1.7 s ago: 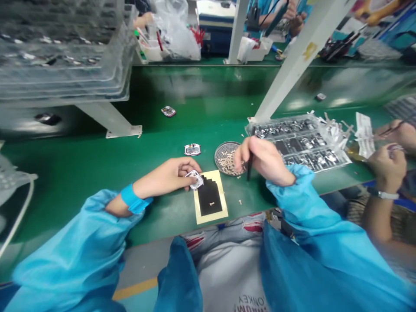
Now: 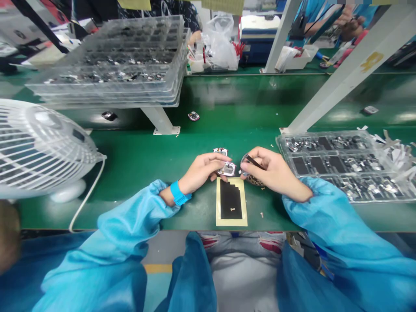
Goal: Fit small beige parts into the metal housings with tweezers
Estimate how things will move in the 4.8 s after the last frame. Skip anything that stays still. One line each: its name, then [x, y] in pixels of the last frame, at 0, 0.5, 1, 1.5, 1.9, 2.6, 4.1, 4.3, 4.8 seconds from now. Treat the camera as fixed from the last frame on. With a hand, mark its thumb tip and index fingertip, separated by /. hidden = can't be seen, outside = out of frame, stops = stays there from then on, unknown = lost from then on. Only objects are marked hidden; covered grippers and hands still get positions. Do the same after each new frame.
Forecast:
black tweezers: [254, 162] [255, 160] [250, 161] [249, 159] [249, 158] [248, 157] [245, 165] [247, 164] [267, 155]
small metal housing: [227, 169] [229, 164] [231, 162] [232, 164] [232, 163] [234, 164] [229, 164] [229, 164] [213, 119]
small screen module with flex cable: [242, 172] [237, 164] [232, 163] [232, 164] [232, 163] hidden hidden hidden hidden
left hand: [229, 163]/[231, 161] [231, 170]/[232, 155] [233, 177]/[233, 153] [234, 173]/[234, 154] [234, 172]/[234, 154] [236, 171]/[237, 160] [229, 169]/[236, 160] [228, 168]/[235, 159] [211, 119]/[213, 113]
right hand: [241, 165]/[246, 164] [240, 167]/[240, 167] [234, 167]/[239, 174] [234, 165]/[242, 177] [233, 167]/[241, 160] [229, 165]/[239, 168] [237, 167]/[234, 165] [241, 166]/[239, 165] [258, 158]/[259, 159]

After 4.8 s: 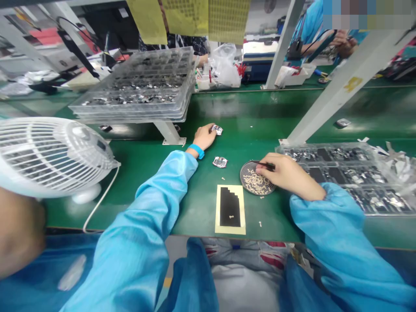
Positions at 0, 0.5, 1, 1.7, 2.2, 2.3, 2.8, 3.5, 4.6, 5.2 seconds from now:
black tweezers: [265, 165] [263, 164] [271, 164] [341, 112] [298, 141] [264, 157] [252, 171] [245, 174] [247, 182] [250, 179]
small metal housing: [216, 130] [206, 128] stops
small metal housing: [342, 124] [342, 124] [342, 124] [335, 121] [298, 152] [265, 169] [222, 172] [221, 192] [222, 191] [224, 187]
left hand: [215, 131]/[216, 125] [213, 140]/[214, 135] [214, 146]/[215, 141] [213, 148]/[217, 143] [244, 164]/[248, 156] [239, 162]/[252, 163] [228, 168]/[229, 166] [225, 190]/[229, 188] [223, 190]/[229, 187] [226, 190]/[230, 183]
right hand: [257, 168]/[259, 168] [254, 166]/[255, 167] [259, 167]/[259, 169] [330, 123]/[335, 114] [284, 159]/[297, 142] [251, 171]/[265, 159] [249, 168]/[244, 173] [238, 176]/[238, 177] [237, 186]/[232, 185] [241, 184]/[240, 183]

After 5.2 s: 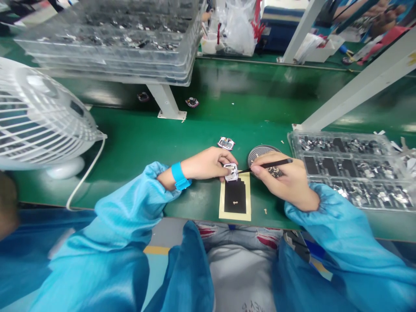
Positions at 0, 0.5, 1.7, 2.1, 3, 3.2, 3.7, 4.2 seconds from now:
black tweezers: [266, 165] [270, 157] [334, 134] [277, 148] [268, 146] [268, 147] [266, 147] [265, 146]
small metal housing: [231, 172] [231, 168] [235, 157] [236, 147] [244, 148] [244, 148] [245, 151] [248, 153]
small screen module with flex cable: hidden hidden [310, 139] [249, 152] [246, 150] [245, 148] [246, 151] hidden
left hand: [232, 175]/[237, 168] [232, 169]/[237, 162] [242, 147]/[239, 151] [233, 142]/[239, 138] [243, 158]/[246, 138] [246, 158]/[246, 139] [248, 162]/[249, 144] [244, 156]/[251, 147]
right hand: [254, 169]/[254, 168] [259, 161]/[256, 163] [309, 138]/[317, 134] [254, 154]/[253, 152] [249, 151]/[254, 161] [247, 154]/[254, 148] [245, 156]/[248, 146] [244, 154]/[252, 158]

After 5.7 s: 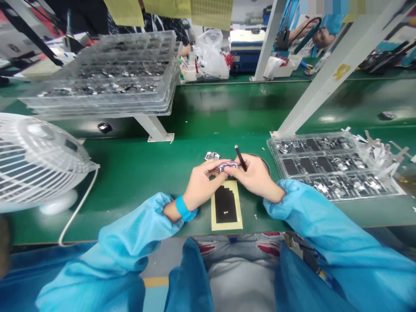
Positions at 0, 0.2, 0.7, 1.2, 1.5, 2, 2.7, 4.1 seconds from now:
black tweezers: [240, 158] [239, 157] [245, 158] [236, 166] [250, 157] [243, 163] [254, 162] [261, 149]
small metal housing: [228, 166] [227, 166] [222, 165] [221, 166] [223, 169] [222, 170] [191, 108] [191, 108]
left hand: [230, 172]/[231, 162] [231, 172]/[231, 163] [223, 169]/[228, 160] [223, 169]/[228, 160] [223, 169]/[227, 162] [225, 169]/[229, 163] [201, 147]/[200, 140] [206, 159]/[203, 149]
right hand: [220, 169]/[233, 171] [220, 168]/[232, 170] [231, 161]/[231, 162] [230, 168]/[226, 166] [239, 166]/[241, 167] [233, 167]/[234, 166] [242, 165]/[240, 169] [252, 149]/[250, 159]

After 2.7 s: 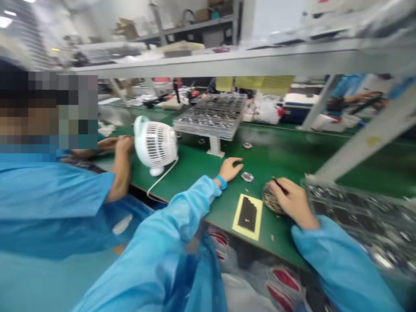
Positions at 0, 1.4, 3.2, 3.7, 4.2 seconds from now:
black tweezers: [280, 185] [290, 180] hidden hidden outside
left hand: [241, 166]/[242, 161] [242, 176]/[242, 168] unknown
right hand: [270, 184]/[268, 188] [282, 177]/[279, 186] unknown

